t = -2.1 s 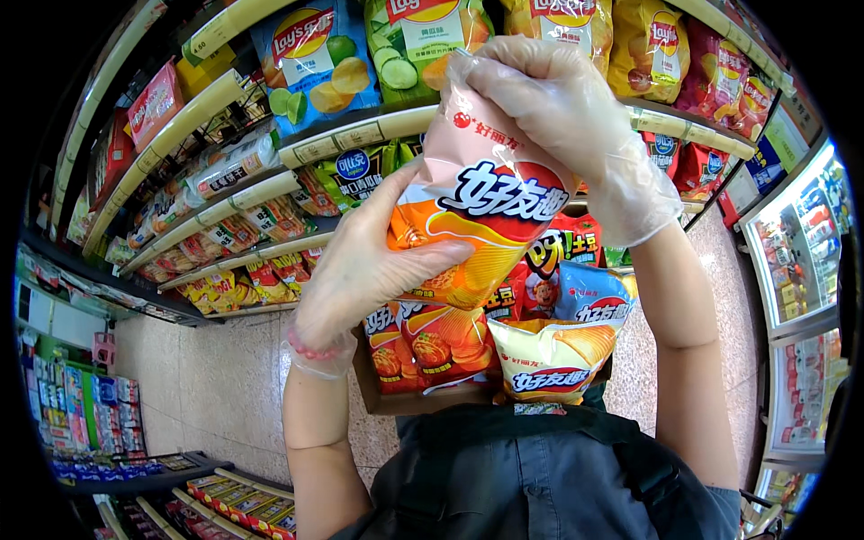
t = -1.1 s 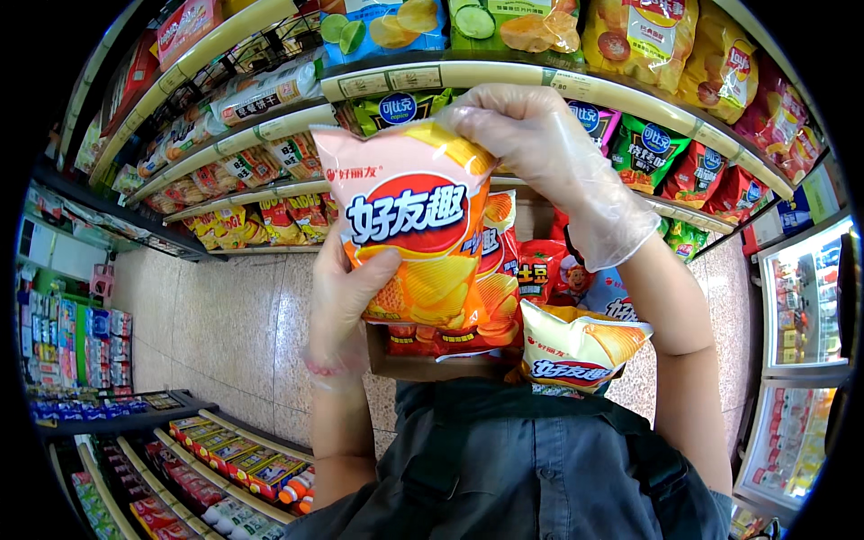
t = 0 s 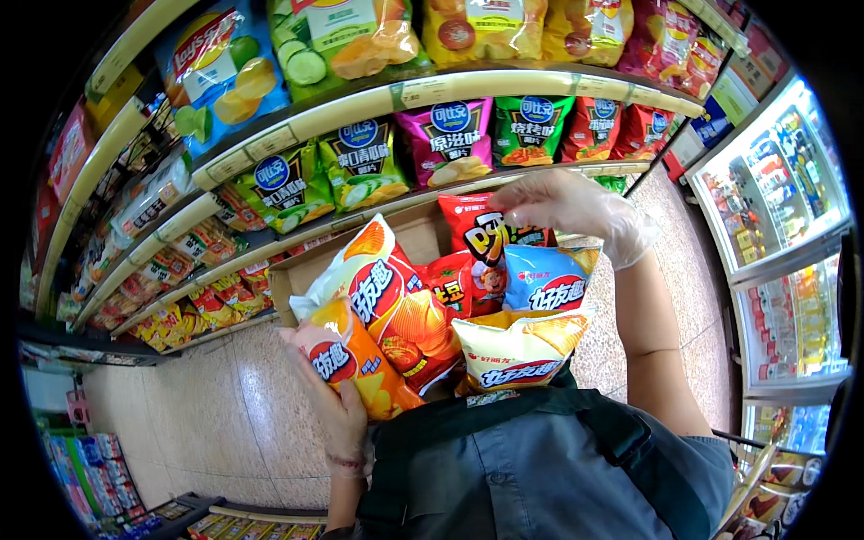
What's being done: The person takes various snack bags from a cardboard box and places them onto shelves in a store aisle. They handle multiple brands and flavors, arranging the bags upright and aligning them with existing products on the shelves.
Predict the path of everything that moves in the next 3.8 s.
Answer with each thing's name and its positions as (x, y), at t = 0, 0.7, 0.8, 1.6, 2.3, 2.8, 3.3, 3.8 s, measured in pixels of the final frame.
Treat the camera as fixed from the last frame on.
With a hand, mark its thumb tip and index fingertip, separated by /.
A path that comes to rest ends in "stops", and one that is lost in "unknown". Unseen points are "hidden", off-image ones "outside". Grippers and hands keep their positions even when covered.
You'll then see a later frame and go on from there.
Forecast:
pink and orange chip bag: (348, 362) (387, 471) stops
blue chip bag: (549, 283) (549, 283) (549, 283) (504, 149) hidden hidden hidden hidden
left hand: (336, 380)/(296, 343) (365, 293)/(323, 230) (376, 291)/(340, 223) (522, 151)/(478, 94) unknown
right hand: (513, 221)/(501, 202) (579, 261)/(573, 251) (581, 259)/(575, 251) (600, 81)/(585, 60) unknown

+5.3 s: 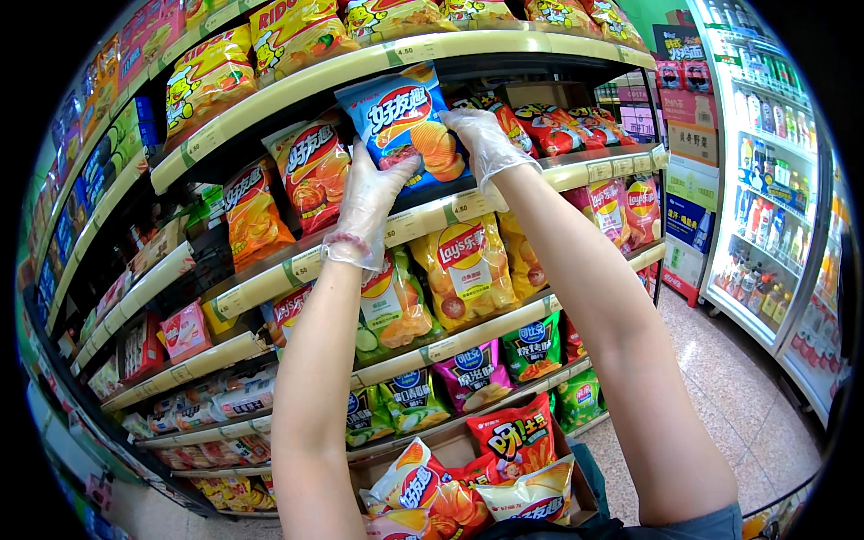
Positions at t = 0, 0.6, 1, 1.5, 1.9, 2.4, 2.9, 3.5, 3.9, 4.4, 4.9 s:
cream and yellow chip bag: (529, 497) (529, 497) (528, 500) (518, 471) (486, 444) (478, 420) (531, 426) (542, 402) (541, 347) (554, 193) (517, 124)
left hand: (415, 156)/(378, 136) (458, 447)/(456, 396) (487, 523)/(469, 473) (505, 493)/(463, 442) (491, 461)/(466, 429) (490, 447)/(465, 408) (421, 424)/(411, 383) (479, 449)/(465, 401) (540, 408)/(518, 360) (556, 239)/(530, 203) (514, 154)/(475, 118)
right hand: (439, 109)/(437, 117) (594, 375)/(574, 351) (573, 516)/(556, 471) (540, 480)/(532, 462) (516, 441)/(512, 415) (506, 428)/(504, 397) (577, 390)/(542, 395) (560, 398)/(545, 386) (559, 352)/(552, 318) (585, 222)/(578, 192) (541, 117)/(538, 122)

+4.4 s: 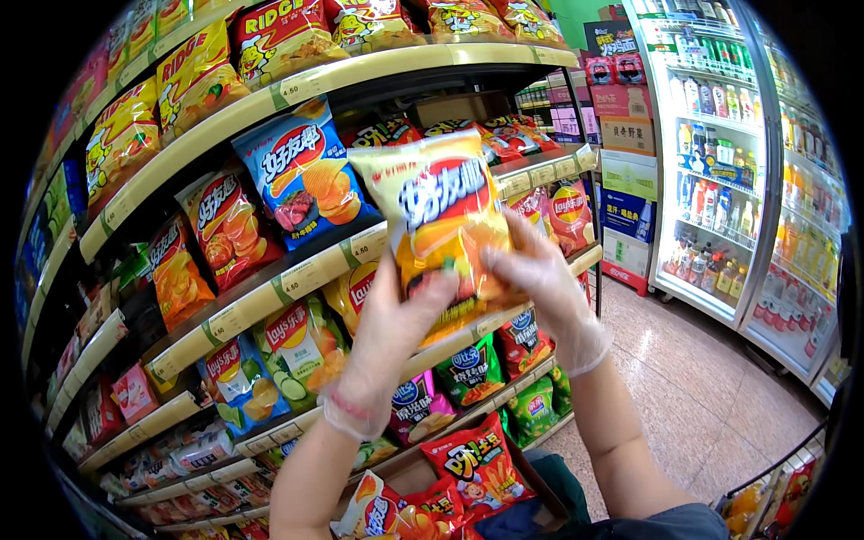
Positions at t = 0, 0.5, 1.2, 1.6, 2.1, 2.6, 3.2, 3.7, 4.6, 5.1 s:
cream and yellow chip bag: (443, 227) (411, 149) (398, 152) (398, 139) (507, 194) (531, 347) (527, 369) stops
left hand: (451, 275)/(426, 237) (408, 185)/(368, 151) (382, 183)/(371, 148) (395, 178)/(381, 141) (457, 251)/(429, 198) (465, 315)/(462, 304) (469, 325)/(464, 324) (488, 324)/(482, 325) (492, 317)/(476, 310) (494, 313)/(479, 303)
right hand: (480, 253)/(478, 216) (437, 139)/(436, 144) (413, 153)/(415, 153) (418, 136)/(420, 127) (536, 207)/(509, 199) (539, 363)/(499, 370) (529, 379)/(492, 378) (534, 383)/(490, 385) (519, 395)/(476, 398) (514, 401)/(477, 404)

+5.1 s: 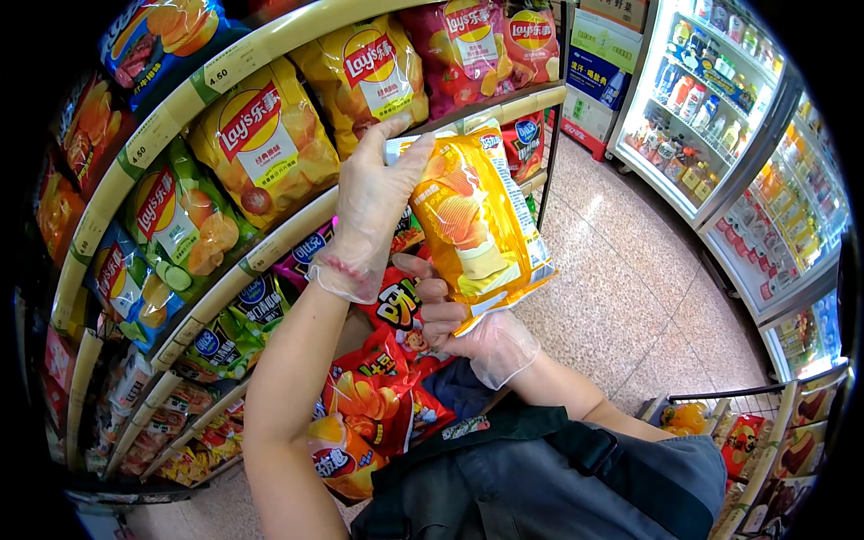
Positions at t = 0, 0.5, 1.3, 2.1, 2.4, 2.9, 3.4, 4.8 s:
pink and orange chip bag: (343, 458) (343, 458) (343, 458) (343, 458) (343, 458) (343, 458) (334, 463) (313, 390)
cream and yellow chip bag: (475, 223) (514, 115) outside outside outside outside stops
red and cream chip bag: (367, 398) (367, 398) (367, 398) (367, 398) (367, 398) (367, 398) (367, 398) (369, 289)
left hand: (426, 140)/(408, 128) (398, 98)/(387, 84) outside (316, 17)/outside (326, 30)/outside (322, 211)/(285, 132) (304, 450)/(271, 434) (274, 394)/(271, 374)
right hand: (450, 257)/(401, 260) (557, 154)/(496, 121) outside outside outside outside (426, 311)/(412, 295) (430, 276)/(421, 283)

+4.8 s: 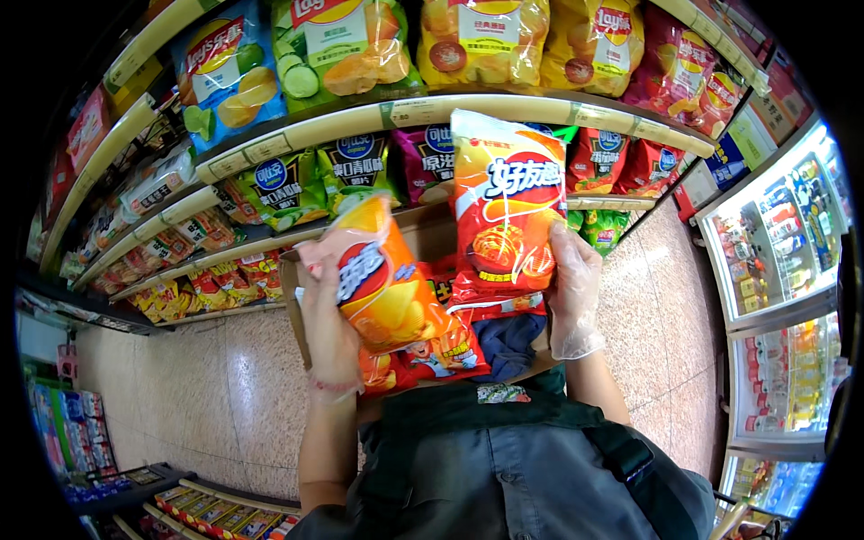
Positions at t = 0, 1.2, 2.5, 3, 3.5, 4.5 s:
pink and orange chip bag: (378, 277) (400, 301) stops
red and cream chip bag: (508, 205) (422, 172) (568, 268) (588, 294) (623, 281) (595, 208)
left hand: (332, 261)/(335, 239) (442, 251)/(394, 192) (525, 313)/(518, 271) (517, 349)/(517, 293) (511, 334)/(507, 277) (568, 202)/(536, 149)
right hand: (556, 228)/(539, 229) (468, 229)/(465, 203) (555, 309)/(554, 278) (624, 239)/(589, 226) (636, 221)/(613, 210) (606, 113)/(577, 108)

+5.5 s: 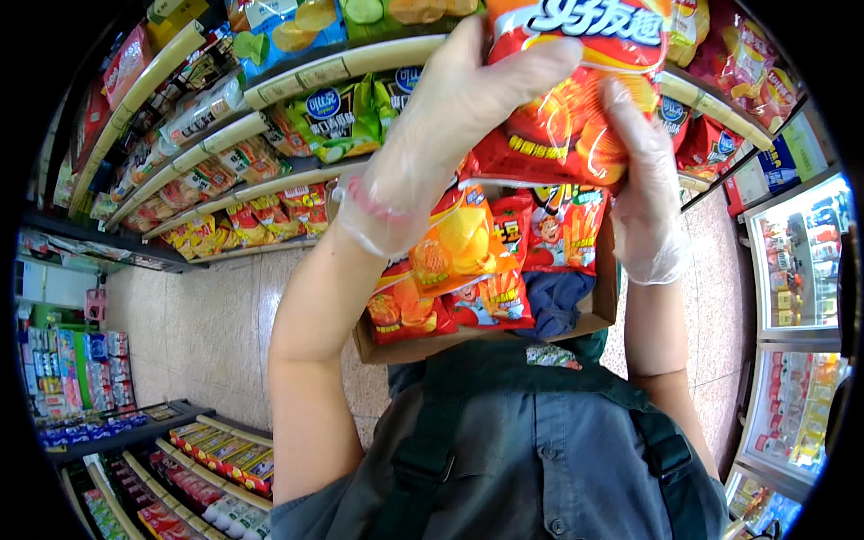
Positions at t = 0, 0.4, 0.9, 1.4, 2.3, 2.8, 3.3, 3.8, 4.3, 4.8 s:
red and cream chip bag: (567, 74) (532, 69) (530, 70) (539, 72) (542, 13) outside hidden hidden hidden hidden
left hand: (579, 61)/(544, 29) (539, 75)/(508, 46) (542, 88)/(498, 48) (545, 95)/(514, 50) (533, 101)/(479, 17) (459, 52)/outside unknown
right hand: (609, 84)/(583, 73) (585, 77)/(553, 76) (568, 118)/(558, 96) (600, 100)/(582, 85) (597, 110)/(599, 65) (546, 0)/outside unknown

